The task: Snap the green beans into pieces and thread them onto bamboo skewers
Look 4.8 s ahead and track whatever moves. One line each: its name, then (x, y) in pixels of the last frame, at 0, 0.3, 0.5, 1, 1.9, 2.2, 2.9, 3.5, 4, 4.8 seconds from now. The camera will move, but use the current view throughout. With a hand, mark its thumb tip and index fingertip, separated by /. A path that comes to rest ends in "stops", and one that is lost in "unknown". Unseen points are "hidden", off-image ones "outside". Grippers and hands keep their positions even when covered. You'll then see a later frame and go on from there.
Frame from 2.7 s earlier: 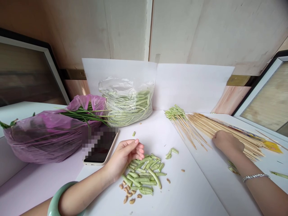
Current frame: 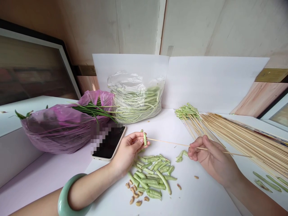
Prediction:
bamboo skewer: (197, 148) (198, 148) (198, 148) (201, 150) (198, 151) (197, 152) (199, 147) (198, 148) (194, 150) (191, 155)
tapered green bean piece: (145, 139) (146, 139) (145, 139) (146, 140) (146, 142) (147, 142) (154, 134) (152, 137) (149, 139) (150, 148)
left hand: (147, 139)/(147, 137) (147, 138)/(147, 137) (148, 138)/(147, 137) (149, 140)/(148, 138) (150, 143)/(149, 140) (151, 144)/(149, 141) (116, 122)/(120, 118) (114, 123)/(118, 122) (148, 141)/(148, 142) (155, 152)/(150, 152)
right hand: (202, 136)/(194, 148) (203, 137)/(194, 148) (202, 137)/(194, 147) (204, 138)/(195, 151) (200, 140)/(193, 152) (200, 139)/(193, 152) (204, 136)/(194, 145) (203, 138)/(193, 148) (199, 138)/(191, 149) (192, 144)/(187, 156)

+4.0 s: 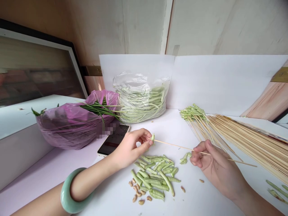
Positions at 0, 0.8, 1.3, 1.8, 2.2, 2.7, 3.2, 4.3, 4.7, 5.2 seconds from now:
bamboo skewer: (200, 152) (196, 157) (194, 162) (210, 150) (210, 149) (211, 150) (210, 156) stops
tapered green bean piece: (153, 139) (154, 148) (156, 154) (175, 142) (175, 141) (173, 140) (166, 145) stops
left hand: (152, 141)/(152, 143) (159, 153)/(154, 152) (161, 159)/(155, 157) (155, 150)/(156, 149) (155, 163)/(162, 167) (152, 144)/(153, 140) (153, 141)/(150, 141) stops
right hand: (205, 140)/(197, 151) (198, 146)/(192, 159) (194, 149)/(187, 164) (216, 134)/(212, 150) (214, 134)/(210, 148) (216, 136)/(210, 150) (212, 141)/(203, 157) stops

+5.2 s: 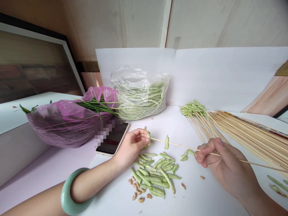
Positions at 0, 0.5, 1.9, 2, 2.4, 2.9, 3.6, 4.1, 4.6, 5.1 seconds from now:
bamboo skewer: (214, 155) (214, 158) (201, 154) (200, 155) (199, 155) (194, 157) (195, 158) (219, 145) (222, 146) (214, 152)
tapered green bean piece: (167, 142) (165, 144) (163, 142) (162, 142) (161, 142) (156, 146) (156, 146) (177, 128) (177, 130) (168, 137)
green bean piece: (148, 138) (148, 139) (148, 136) (147, 135) (147, 135) (151, 141) (152, 142) (173, 126) (172, 128) (164, 136)
green bean piece: (151, 155) (151, 155) (151, 155) (151, 155) (151, 155) (151, 155) (151, 155) (151, 155) (152, 155) (146, 134)
left hand: (153, 139)/(150, 138) (153, 141)/(149, 140) (151, 138)/(149, 134) (151, 138)/(149, 134) (150, 139)/(149, 137) (155, 145)/(153, 140) (156, 147)/(153, 141) (156, 150)/(156, 144) (151, 153)/(158, 158) (150, 133)/(150, 133)
right hand: (215, 138)/(206, 155) (214, 144)/(202, 160) (206, 140)/(199, 155) (205, 140)/(198, 154) (204, 141)/(197, 156) (198, 143)/(192, 158) (199, 144)/(193, 160) (225, 133)/(219, 143) (229, 132)/(219, 144) (220, 138)/(207, 150)

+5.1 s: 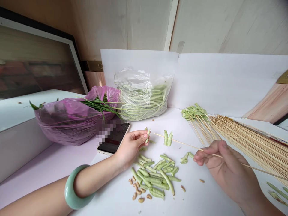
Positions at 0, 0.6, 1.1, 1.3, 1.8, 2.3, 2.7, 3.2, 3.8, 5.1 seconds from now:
bamboo skewer: (215, 155) (214, 158) (214, 158) (214, 158) (210, 159) (204, 161) (218, 151) (216, 154) (214, 156) (216, 162)
tapered green bean piece: (170, 139) (166, 142) (166, 143) (166, 143) (165, 146) (161, 148) (178, 139) (172, 142) (170, 145) (168, 147)
green bean piece: (166, 137) (162, 140) (162, 141) (162, 142) (160, 144) (157, 145) (174, 138) (169, 141) (166, 144) (164, 145)
green bean piece: (148, 135) (149, 136) (149, 137) (150, 138) (153, 142) (155, 144) (171, 136) (166, 140) (164, 143) (161, 144)
left hand: (152, 134)/(152, 134) (152, 135)/(152, 134) (153, 135)/(152, 135) (153, 137)/(151, 136) (157, 143)/(156, 140) (159, 145)/(157, 143) (152, 148)/(155, 147) (145, 161)/(151, 167) (156, 139)/(152, 141) (156, 141)/(154, 139)
right hand: (221, 141)/(208, 153) (214, 144)/(203, 156) (214, 145)/(202, 157) (214, 144)/(202, 157) (211, 145)/(202, 161) (204, 146)/(197, 162) (217, 137)/(215, 150) (214, 139)/(210, 152) (214, 140)/(209, 155) (218, 147)/(206, 162)

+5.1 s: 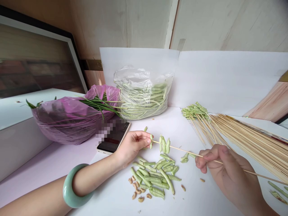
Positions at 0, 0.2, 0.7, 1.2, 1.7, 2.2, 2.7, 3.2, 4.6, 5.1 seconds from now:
bamboo skewer: (217, 161) (216, 163) (211, 165) (216, 157) (220, 155) (219, 155) (216, 159) (216, 160) (216, 160) (214, 162)
tapered green bean piece: (168, 146) (167, 146) (162, 148) (170, 143) (173, 142) (173, 141) (168, 144) (167, 144) (167, 145) (165, 146)
green bean piece: (164, 145) (163, 145) (159, 146) (166, 142) (169, 140) (169, 140) (164, 142) (163, 143) stops
green bean piece: (161, 143) (160, 144) (156, 146) (163, 141) (166, 138) (166, 139) (160, 142) (160, 142) stops
green bean piece: (151, 142) (151, 142) (153, 145) (160, 140) (163, 138) (163, 139) (157, 141) (157, 141) stops
green bean piece: hidden hidden hidden hidden hidden (154, 143) (149, 139) stops
left hand: (156, 140)/(154, 139) (156, 141)/(154, 139) (158, 145)/(156, 143) (151, 136)/(151, 133) (149, 158)/(153, 157) (155, 145)/(157, 145) (154, 135)/(154, 137) (153, 135)/(154, 138) (153, 135)/(153, 138) (154, 137)/(152, 139)
right hand: (219, 147)/(207, 161) (221, 150)/(206, 164) (212, 150)/(198, 164) (220, 142)/(210, 156) (223, 140)/(212, 153) (223, 140)/(213, 153) (219, 146)/(207, 158) (220, 146)/(206, 159) (219, 148)/(206, 160) (215, 148)/(202, 162)

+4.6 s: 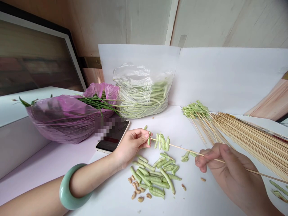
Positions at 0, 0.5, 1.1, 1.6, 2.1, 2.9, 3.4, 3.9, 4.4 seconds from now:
bamboo skewer: (218, 160) (216, 162) (215, 160) (210, 159) (209, 158) stops
right hand: (222, 147)/(208, 160) (217, 147)/(204, 162) (213, 145)/(203, 160) (212, 146)/(200, 159) (212, 145)/(200, 157) (212, 145)/(201, 159) (210, 144)/(199, 157) stops

